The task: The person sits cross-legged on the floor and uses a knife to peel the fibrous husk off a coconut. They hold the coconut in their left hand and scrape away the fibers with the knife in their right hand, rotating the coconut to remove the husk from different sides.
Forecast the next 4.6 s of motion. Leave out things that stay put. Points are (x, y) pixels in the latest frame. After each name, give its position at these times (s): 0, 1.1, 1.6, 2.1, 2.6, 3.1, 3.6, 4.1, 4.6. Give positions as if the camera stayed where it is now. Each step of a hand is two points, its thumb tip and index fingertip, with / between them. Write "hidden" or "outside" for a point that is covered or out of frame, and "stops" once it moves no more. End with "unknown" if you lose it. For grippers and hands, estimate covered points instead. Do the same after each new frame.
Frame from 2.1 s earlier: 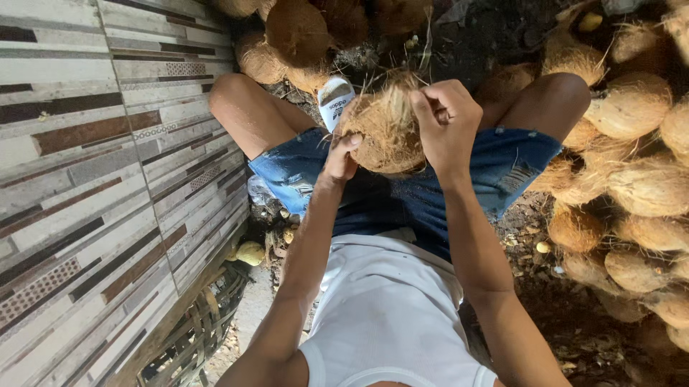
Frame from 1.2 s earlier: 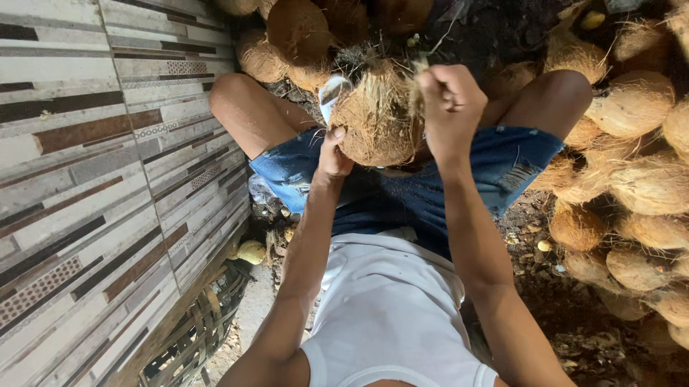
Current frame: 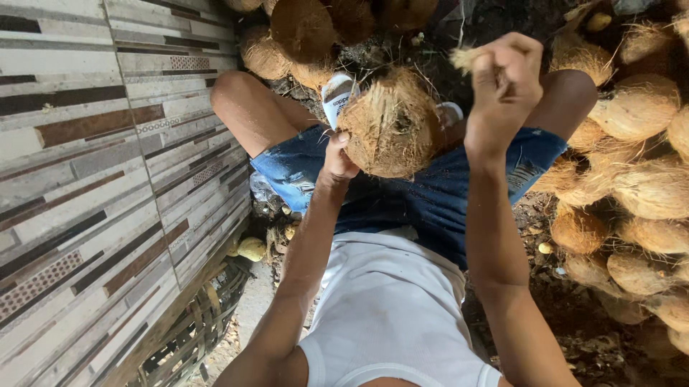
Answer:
fibrous brown coconut: (392, 127) (389, 129) (385, 128) (385, 128) (387, 123) (369, 115) (384, 129) stops
left hand: (362, 178)/(348, 135) (361, 180)/(347, 137) (353, 140)/(359, 109) (351, 140)/(363, 113) (353, 135)/(353, 109) (333, 132)/(348, 108) (354, 140)/(355, 109) (355, 135)/(356, 106) (357, 126)/(345, 112)
right hand: (485, 60)/(474, 63) (447, 75)/(442, 74) (424, 90)/(429, 88) (412, 98)/(415, 101) (433, 89)/(428, 83) (564, 51)/(566, 49) (413, 93)/(410, 80) (400, 101)/(401, 90) (413, 105)/(415, 108)

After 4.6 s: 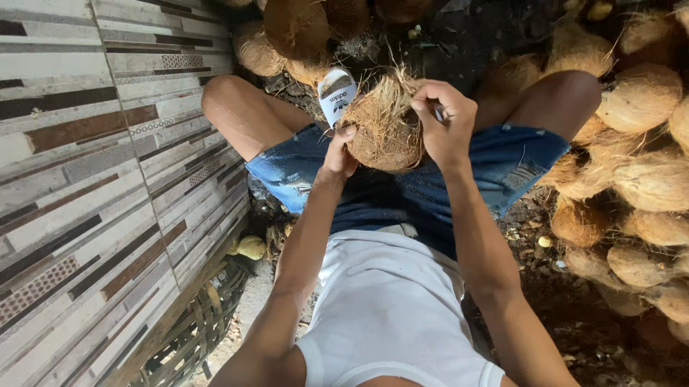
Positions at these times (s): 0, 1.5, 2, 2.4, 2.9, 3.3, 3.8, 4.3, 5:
fibrous brown coconut: (385, 126) (381, 116) (382, 121) (380, 120) (381, 125) (382, 126) (389, 123) (387, 117) (374, 102)
left hand: (356, 125)/(344, 110) (345, 122)/(355, 105) (352, 134)/(357, 103) (346, 133)/(353, 105) (353, 135)/(351, 103) (355, 138)/(357, 105) (361, 123)/(352, 95) (359, 125)/(354, 94) (345, 111)/(354, 92)
right hand: (412, 104)/(414, 107) (431, 104)/(434, 95) (415, 95)/(404, 78) (504, 61)/(503, 52) (412, 94)/(411, 83) (401, 94)/(403, 101) (426, 119)/(423, 124) (419, 92)/(419, 94) (386, 131)/(394, 143)

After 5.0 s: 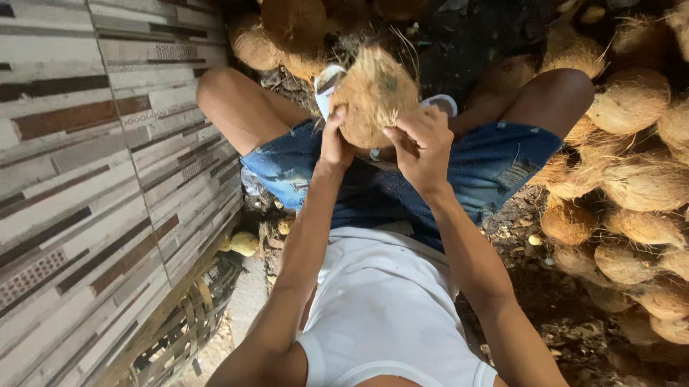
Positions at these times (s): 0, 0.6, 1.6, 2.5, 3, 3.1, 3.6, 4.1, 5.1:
fibrous brown coconut: (375, 99) (370, 97) (372, 109) (368, 107) (374, 102) (377, 106) (383, 115) (391, 124) (398, 115)
left hand: (345, 107)/(353, 89) (338, 103)/(348, 99) (344, 119)/(350, 98) (343, 115)/(355, 104) (342, 111)/(355, 95) (344, 117)/(354, 98) (348, 126)/(355, 99) (361, 126)/(360, 98) (377, 124)/(371, 85)
right hand: (387, 127)/(395, 139) (444, 139)/(439, 158) (420, 33)/(417, 30) outside outside (444, 15)/(436, 20) (409, 97)/(407, 70) (422, 107)/(412, 109) (440, 115)/(454, 114)

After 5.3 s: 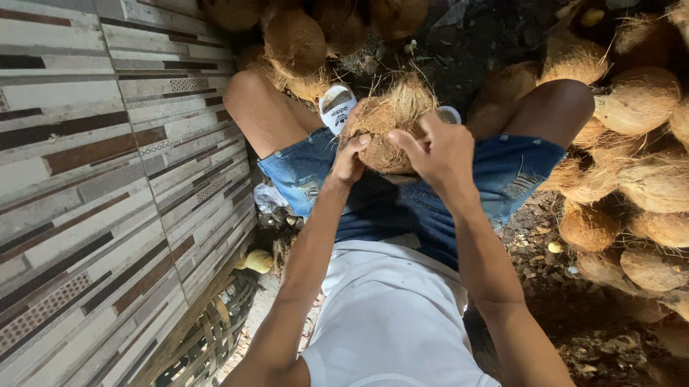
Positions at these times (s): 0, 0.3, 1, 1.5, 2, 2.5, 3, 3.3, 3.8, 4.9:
fibrous brown coconut: (391, 125) (389, 122) (388, 125) (376, 111) (388, 131) (390, 136) (391, 137) (392, 140) (396, 141) (394, 120)
left hand: (376, 140)/(368, 101) (367, 140)/(364, 102) (373, 144)/(366, 103) (351, 125)/(352, 102) (356, 142)/(353, 104) (362, 143)/(354, 107) (367, 149)/(359, 108) (361, 155)/(364, 113) (368, 153)/(367, 114) (383, 139)/(365, 99)
right hand: (399, 139)/(418, 143) (394, 138)/(410, 162) (403, 128)/(411, 154) (413, 143)/(405, 158) (432, 113)/(446, 85) (406, 119)/(406, 100) (409, 121)/(403, 113) (405, 121)/(405, 118) (415, 123)/(420, 118) (414, 131)/(427, 151)

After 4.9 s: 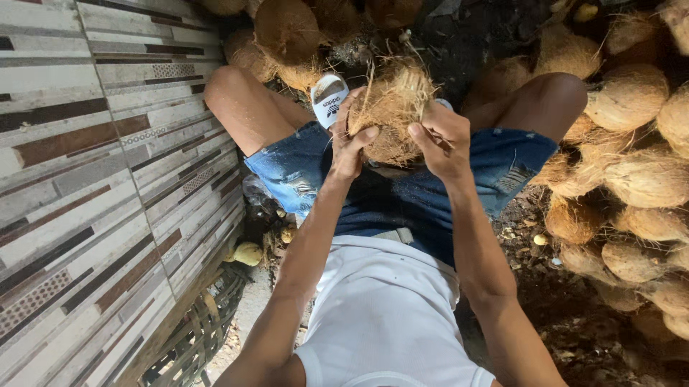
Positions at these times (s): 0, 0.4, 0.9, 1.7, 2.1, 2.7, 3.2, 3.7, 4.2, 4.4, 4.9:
fibrous brown coconut: (391, 114) (390, 113) (387, 113) (380, 106) (368, 95) (381, 104) (386, 109) (380, 107) (381, 111) (377, 112) (384, 114)
left hand: (379, 133)/(361, 91) (382, 137)/(357, 92) (377, 126)/(354, 95) (376, 124)/(347, 90) (357, 107)/(332, 87) (377, 131)/(345, 90) (377, 135)/(345, 91) (375, 131)/(347, 89) (373, 138)/(349, 94) (372, 134)/(347, 94) (372, 131)/(353, 96)
right hand: (412, 126)/(424, 147) (409, 99)/(431, 133) (402, 122)/(418, 146) (393, 102)/(414, 132) (393, 128)/(390, 142) (416, 92)/(414, 113) (416, 111)/(424, 137) (409, 99)/(429, 121) (411, 98)/(417, 84) (410, 98)/(413, 106) (425, 121)/(428, 125)

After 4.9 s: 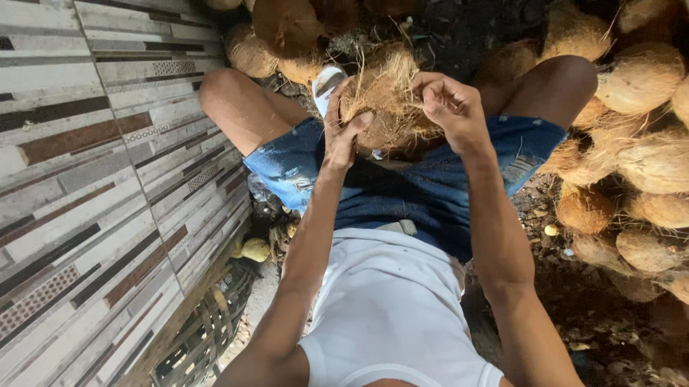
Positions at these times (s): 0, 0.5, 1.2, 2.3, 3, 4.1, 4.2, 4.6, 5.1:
fibrous brown coconut: (382, 101) (378, 97) (383, 94) (392, 110) (367, 89) (363, 110) (364, 111) (370, 111) (374, 116)
clump of husk fibers: hidden hidden hidden hidden (471, 99) (437, 88) (422, 85) (430, 96) (436, 105)
left hand: (371, 120)/(351, 84) (366, 117)/(347, 82) (368, 105)/(350, 87) (357, 121)/(349, 86) (327, 117)/(356, 87) (332, 131)/(345, 98) (338, 132)/(353, 102) (341, 132)/(347, 110) (342, 126)/(357, 105)
right hand: (424, 107)/(427, 111) (405, 136)/(418, 73) (419, 126)/(420, 129) (438, 93)/(418, 113) (477, 107)/(464, 82) (414, 83)/(407, 76) (392, 94)/(399, 78) (404, 100)/(410, 93) (405, 105)/(415, 111)

